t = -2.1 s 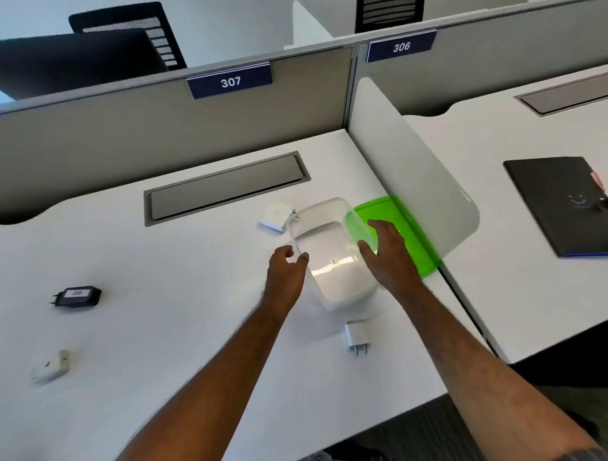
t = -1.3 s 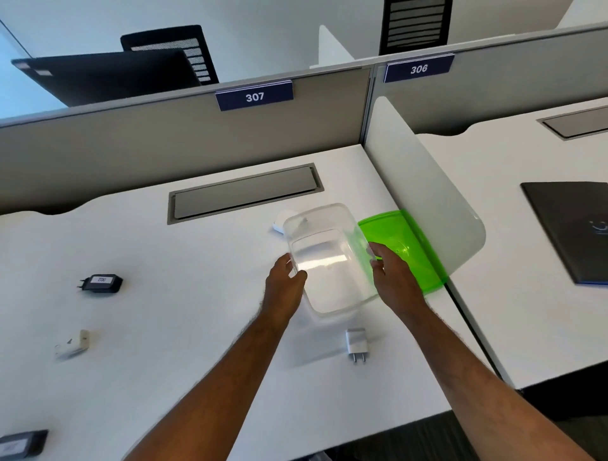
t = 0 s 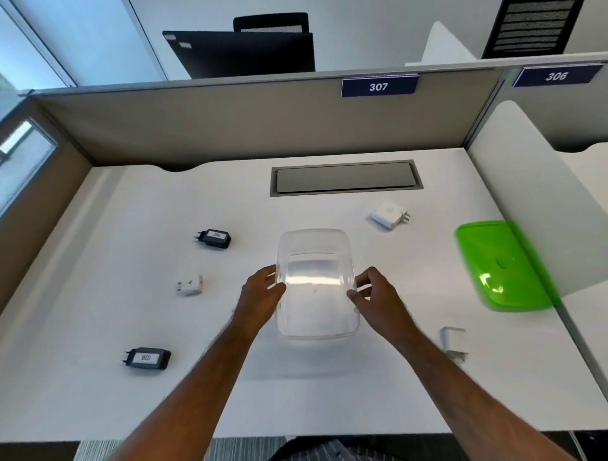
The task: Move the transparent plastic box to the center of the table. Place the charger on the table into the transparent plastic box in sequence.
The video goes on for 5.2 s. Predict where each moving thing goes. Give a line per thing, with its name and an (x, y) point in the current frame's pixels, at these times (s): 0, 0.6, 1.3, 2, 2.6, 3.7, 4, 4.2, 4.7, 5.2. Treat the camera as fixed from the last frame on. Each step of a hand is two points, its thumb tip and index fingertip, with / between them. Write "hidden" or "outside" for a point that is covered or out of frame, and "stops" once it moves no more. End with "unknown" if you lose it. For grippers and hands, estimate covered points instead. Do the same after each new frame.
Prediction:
large white square charger: (389, 215) (389, 215) (389, 215) (380, 213) (379, 212) (294, 286) (287, 305) (285, 314) (285, 319) (289, 323)
left hand: (283, 286)/(279, 269) (277, 291)/(273, 274) (258, 268)/(251, 250) (257, 278)/(247, 255) (257, 278)/(246, 254) (258, 280)/(257, 271) (264, 292)/(264, 287) (266, 295)/(269, 291) (268, 295)/(270, 291) (256, 301)/(254, 290)
right hand: (349, 292)/(358, 289) (337, 297)/(347, 294) (358, 249)/(364, 245) (375, 225)/(388, 209) (373, 222)/(385, 206) (287, 301)/(298, 270) (283, 325)/(291, 290) (284, 337)/(289, 303) (285, 336)/(285, 300) (282, 302)/(280, 291)

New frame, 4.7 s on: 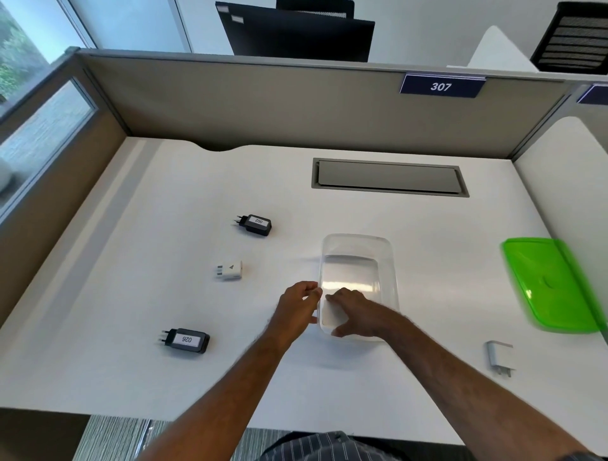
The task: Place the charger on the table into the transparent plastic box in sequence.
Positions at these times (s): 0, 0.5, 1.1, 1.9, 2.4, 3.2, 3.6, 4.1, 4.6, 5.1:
small white charger with logo: (229, 271) (229, 271) (229, 271) (231, 268) (251, 249) (349, 262) (338, 286) (336, 294) stops
left hand: (318, 290)/(317, 285) (306, 295)/(301, 283) (268, 310)/(253, 287) stops
right hand: (333, 333)/(330, 296) (334, 299)/(331, 287) (273, 276)/(271, 265) (231, 276)/(232, 259) (249, 256)/(250, 239) (346, 272)/(349, 254) (337, 295)/(338, 278) (340, 290)/(335, 278) (291, 236)/(291, 230) (258, 230)/(263, 216)

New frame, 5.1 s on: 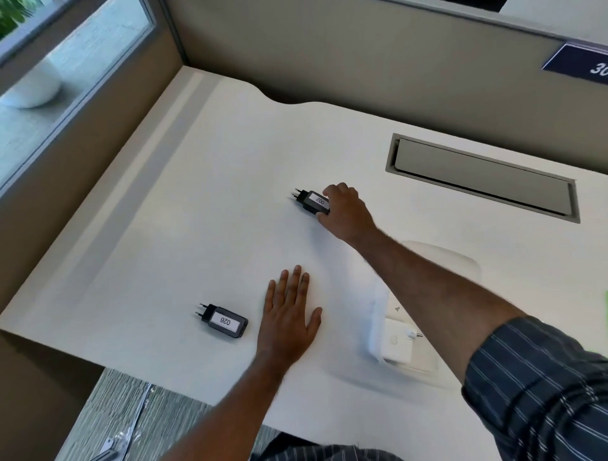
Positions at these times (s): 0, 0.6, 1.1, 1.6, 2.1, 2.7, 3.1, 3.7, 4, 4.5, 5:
black charger labeled 002: (315, 202) (314, 201) (350, 211) (426, 264) (419, 289) (404, 290) (404, 291) (412, 294) stops
black charger labeled 026: (224, 321) (224, 321) (224, 321) (224, 321) (224, 321) (224, 321) (224, 321) (224, 321) (224, 321) (224, 321) (224, 307)
left hand: (314, 307)/(301, 275) (314, 308)/(301, 275) (315, 310)/(302, 275) (316, 311)/(304, 276) (316, 310)/(304, 276) (315, 311)/(303, 278) (316, 311)/(303, 277) (310, 323)/(302, 290) (297, 352)/(292, 316) (272, 385)/(266, 346) (272, 385)/(266, 346)
right hand: (321, 215)/(328, 198) (319, 212)/(326, 199) (358, 227)/(362, 205) (442, 286)/(443, 258) (438, 314)/(439, 294) (437, 320)/(428, 305) (423, 300)/(419, 285) (309, 301)/(307, 290) (279, 296)/(278, 287) (234, 307)/(243, 289) (221, 326)/(229, 301)

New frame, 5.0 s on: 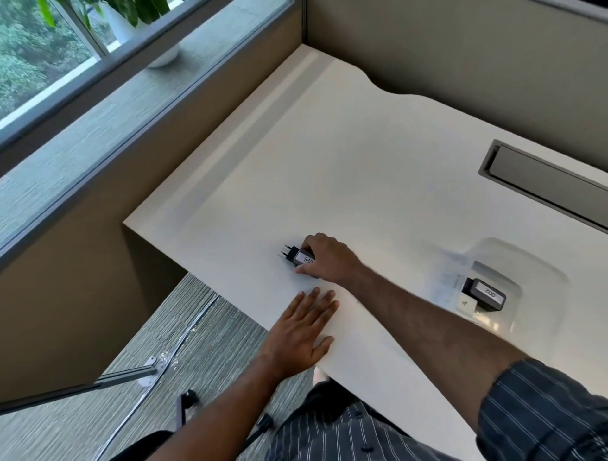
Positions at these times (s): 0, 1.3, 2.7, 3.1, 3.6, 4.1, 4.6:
black charger labeled 026: (301, 257) (511, 267) (491, 277) stops
left hand: (330, 335)/(332, 300) (398, 298)/(397, 270) (413, 287)/(411, 258) (414, 288)/(409, 258) (421, 292)/(410, 259) (414, 293)/(407, 262) (416, 294)/(409, 262)
right hand: (298, 270)/(308, 252) (505, 276)/(513, 259) (542, 288)/(542, 276) outside outside outside outside

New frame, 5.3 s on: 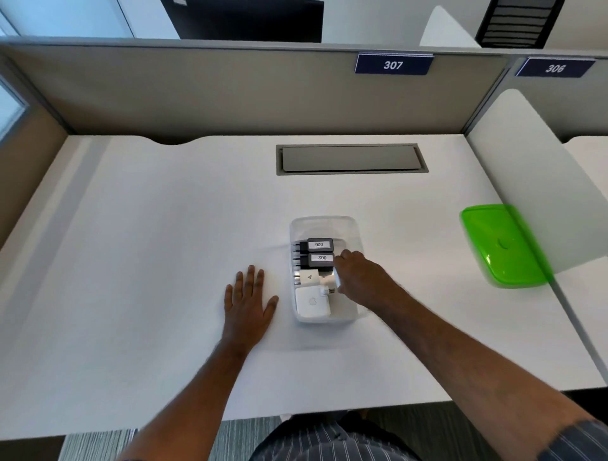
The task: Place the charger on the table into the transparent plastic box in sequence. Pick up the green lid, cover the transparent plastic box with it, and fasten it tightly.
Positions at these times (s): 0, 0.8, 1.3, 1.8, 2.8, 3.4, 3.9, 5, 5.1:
green plastic lid: (505, 245) (505, 245) (505, 245) (505, 245) (501, 243) (503, 236) (496, 228) (366, 238) (354, 242)
plain white two-pin charger: (339, 278) (339, 281) (351, 281) hidden hidden hidden hidden hidden hidden
left hand: (272, 297)/(258, 272) (271, 299)/(258, 276) (285, 249)/(285, 231) (388, 241)/(379, 221) (505, 248)/(480, 234) (495, 242)/(485, 231) (479, 237)/(481, 220) (319, 225)/(328, 215) (304, 232)/(316, 221)
right hand: (343, 288)/(342, 270) (346, 283)/(338, 271) (381, 257)/(390, 245) (461, 263)/(468, 252) (529, 265)/(537, 267) (537, 264)/(546, 263) (539, 240)/(557, 228) (409, 231)/(410, 211) (392, 237)/(394, 218)

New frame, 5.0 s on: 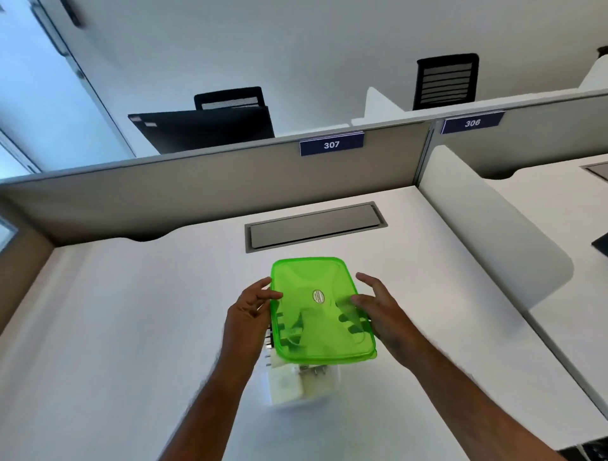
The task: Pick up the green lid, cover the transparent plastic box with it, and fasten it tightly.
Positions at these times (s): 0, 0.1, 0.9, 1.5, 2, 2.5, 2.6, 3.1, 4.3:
green plastic lid: (320, 309) (310, 315) (294, 343) (298, 345) (300, 347) (301, 346) stops
left hand: (269, 307)/(276, 295) (257, 315)/(266, 303) (251, 329)/(250, 317) (265, 307)/(261, 299) (265, 307)/(261, 299) (266, 312)/(259, 302) (266, 322)/(257, 310) (271, 381)/(259, 403) (274, 394)/(260, 412)
right hand: (353, 299)/(352, 279) (340, 307)/(340, 287) (318, 325)/(318, 305) (318, 307)/(334, 318) (304, 280)/(313, 289) (307, 280)/(315, 291) (306, 281)/(316, 292) (306, 280)/(316, 291) (312, 304)/(324, 309)

